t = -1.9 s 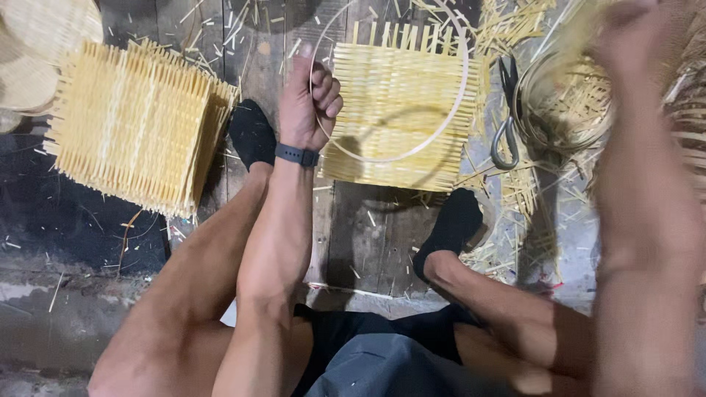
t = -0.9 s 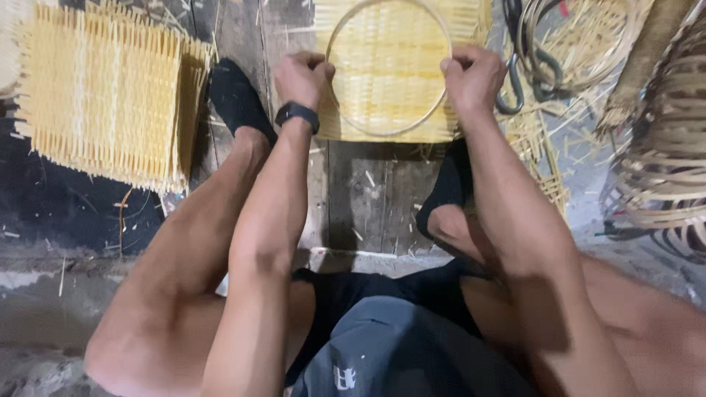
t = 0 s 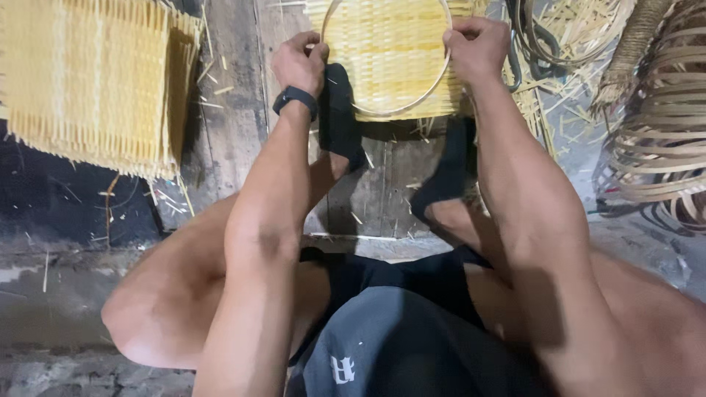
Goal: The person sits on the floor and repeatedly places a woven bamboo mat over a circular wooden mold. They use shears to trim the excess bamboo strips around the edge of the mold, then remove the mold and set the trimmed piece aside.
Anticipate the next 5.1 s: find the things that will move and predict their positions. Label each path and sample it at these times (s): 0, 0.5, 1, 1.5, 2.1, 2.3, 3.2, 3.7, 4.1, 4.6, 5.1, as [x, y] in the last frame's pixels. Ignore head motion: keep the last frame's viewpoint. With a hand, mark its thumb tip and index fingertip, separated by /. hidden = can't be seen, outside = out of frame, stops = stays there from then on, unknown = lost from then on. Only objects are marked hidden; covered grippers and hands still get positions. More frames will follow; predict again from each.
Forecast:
woven bamboo mat: [388, 50] [388, 50] [388, 50] [388, 50] [388, 50] [388, 50] [388, 50] [416, 31] [387, 58] [403, 30] [413, 50]
thin bamboo hoop: [386, 46] [385, 55] [399, 44] [398, 43] [388, 55] [385, 57] [394, 56] [410, 31] [384, 64] [399, 38] [403, 62]
round wooden mold: hidden hidden hidden hidden hidden hidden hidden [416, 14] [383, 60] [392, 37] [409, 55]
bundle of bamboo hoops: [574, 20] [574, 20] [574, 20] [574, 20] [574, 20] [574, 20] [574, 20] [574, 20] [574, 20] [574, 20] [577, 3]
right hand: [450, 30]/[455, 24] [425, 47]/[435, 17] [360, 114]/[362, 74] [360, 111]/[363, 73] outside/[419, 8] outside/[415, 19] outside [533, 53]/[540, 46] [396, 89]/[434, 25] [376, 79]/outside [502, 59]/[525, 38]

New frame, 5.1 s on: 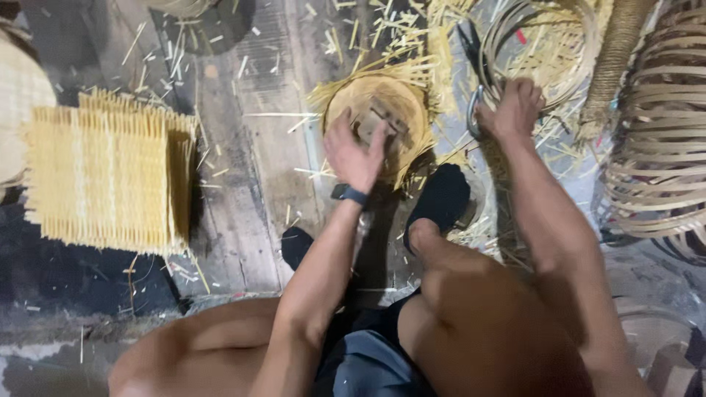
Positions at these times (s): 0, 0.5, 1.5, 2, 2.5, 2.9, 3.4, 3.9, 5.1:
black metal shears: [480, 79] [480, 79] [452, 113] [458, 136] [439, 107] [427, 96] [441, 98] [450, 102] [439, 98]
bundle of bamboo hoops: [541, 53] [617, 23] [558, 48] stops
left hand: [381, 127]/[346, 110] [395, 133]/[340, 100] [391, 160]/[370, 97] [396, 148]/[353, 96] [389, 154]/[361, 94] [378, 156]/[376, 98] [388, 162]/[373, 98] [371, 165]/[393, 105] [378, 159]/[379, 97]
right hand: [481, 103]/[501, 81] [533, 79]/[554, 55] [426, 122]/[438, 139] [453, 147]/[481, 133] [448, 122]/[461, 105] [446, 110]/[460, 102] [464, 116]/[475, 104] [463, 112]/[473, 105] [454, 109]/[469, 98]

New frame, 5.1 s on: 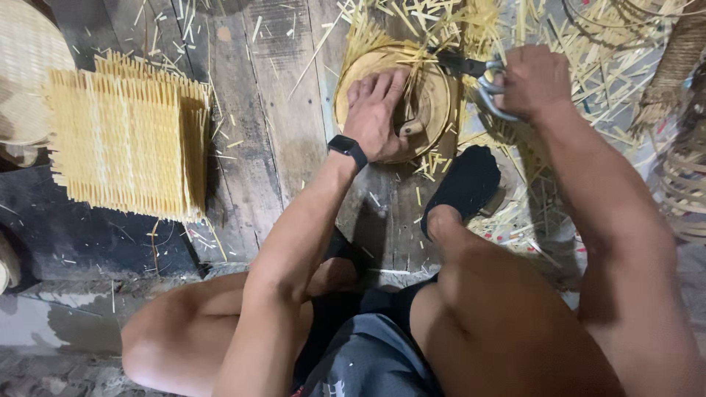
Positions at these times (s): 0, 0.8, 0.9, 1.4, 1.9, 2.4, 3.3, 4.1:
woven bamboo mat: [395, 104] [392, 99] [394, 100] [397, 109] [393, 96] [391, 103] [394, 116] [409, 121]
thin bamboo hoop: [395, 104] [392, 99] [394, 100] [397, 109] [393, 96] [391, 103] [394, 116] [409, 121]
round wooden mold: [399, 106] [394, 101] [396, 102] [397, 111] [398, 99] [393, 104] [397, 118] [406, 127]
black metal shears: [472, 68] [472, 66] [462, 61] [454, 59] [573, 70] [579, 13] [515, 51] [531, 41]
left hand: [399, 138]/[402, 68] [401, 134]/[401, 66] [398, 142]/[410, 72] [391, 132]/[431, 94] [402, 127]/[401, 67] [419, 122]/[385, 71] [401, 109]/[400, 80] [386, 68]/[379, 65]
right hand: [489, 80]/[509, 67] [487, 77]/[512, 68] [480, 74]/[507, 62] [493, 56]/[501, 58] [573, 82]/[590, 101] [571, 25]/[586, 19] [515, 84]/[546, 67] [458, 112]/[467, 110]

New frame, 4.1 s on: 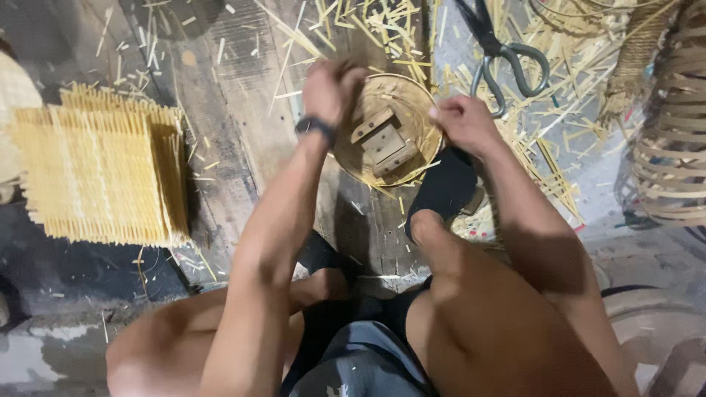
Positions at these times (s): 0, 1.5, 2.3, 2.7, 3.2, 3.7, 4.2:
woven bamboo mat: [386, 130] [391, 111] [331, 104] [367, 56] hidden hidden hidden
thin bamboo hoop: [386, 130] [391, 111] [331, 104] [367, 56] hidden hidden hidden
round wooden mold: [384, 137] [399, 133] [484, 136] [467, 133] [464, 129] [434, 116] [375, 98]
left hand: [359, 79]/[351, 76] [370, 147]/[357, 117] [337, 112]/[312, 90] [342, 133]/[351, 109] unknown
right hand: [434, 118]/[442, 116] [414, 126]/[403, 113] [520, 137]/[503, 114] [500, 136]/[484, 113] [496, 129]/[482, 110] [484, 100]/[449, 71] [423, 106]/[418, 106]

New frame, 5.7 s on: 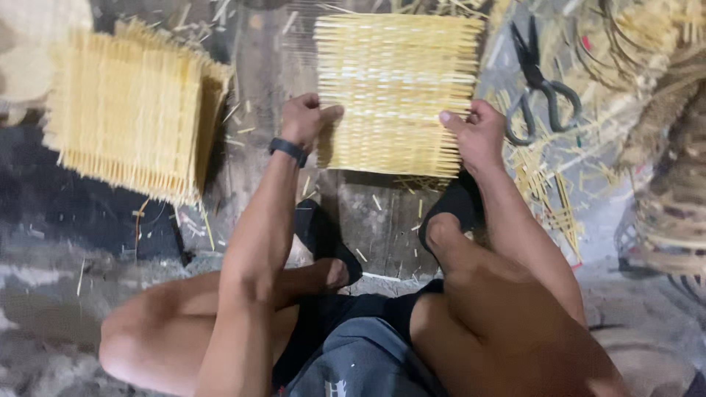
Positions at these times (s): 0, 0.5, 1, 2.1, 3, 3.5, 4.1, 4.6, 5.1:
woven bamboo mat: [397, 95] [370, 92] [387, 102] stops
thin bamboo hoop: hidden hidden hidden [386, 105] [392, 102] [396, 108] [403, 102] [405, 96] [390, 111]
left hand: [338, 111]/[332, 106] [322, 107]/[308, 100] [343, 59]/[329, 30] [327, 89]/[325, 82] [334, 96]/[328, 87] [336, 97]/[332, 93] unknown
right hand: [445, 117]/[451, 110] [584, 67]/[596, 57] [684, 41]/[679, 70] [453, 94]/[452, 81] [452, 90]/[456, 85] [457, 96]/[460, 90] [358, 166]/[365, 118] [363, 161]/[364, 120] [419, 47]/[426, 82]

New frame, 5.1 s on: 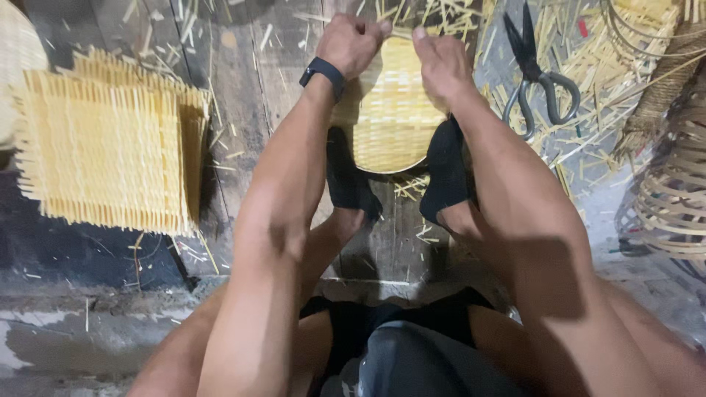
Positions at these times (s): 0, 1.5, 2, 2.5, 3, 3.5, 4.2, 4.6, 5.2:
round wooden mold: hidden [449, 69] [411, 110] [414, 97] [417, 114] [406, 112] [418, 122] [408, 119] [417, 123]
black metal shears: [533, 75] [533, 75] [533, 75] [533, 75] [532, 84] [479, 102] [484, 92] [480, 91] [475, 80]
woven bamboo mat: [393, 105] [446, 83] [411, 113] [417, 99] [417, 114] [406, 114] [413, 124] [401, 120] [411, 123]
thin bamboo hoop: [393, 105] [447, 83] [414, 111] [417, 96] [417, 114] [406, 114] [414, 124] [402, 121] [412, 123]
left hand: [385, 25]/[368, 46] [413, 130]/[424, 120] [319, 143]/[316, 126] [349, 114]/[334, 92] [418, 138]/[398, 82] [429, 139]/[392, 82] [415, 158]/[419, 88] [438, 151]/[403, 84] [407, 147]/[426, 91]
right hand: [421, 29]/[431, 67] [581, 103]/[599, 80] [387, 147]/[406, 71] [396, 130]/[416, 65] [518, 130]/[547, 107] [481, 120]/[510, 95] [495, 104]/[511, 92] [496, 104]/[515, 103] [496, 94]/[505, 83]

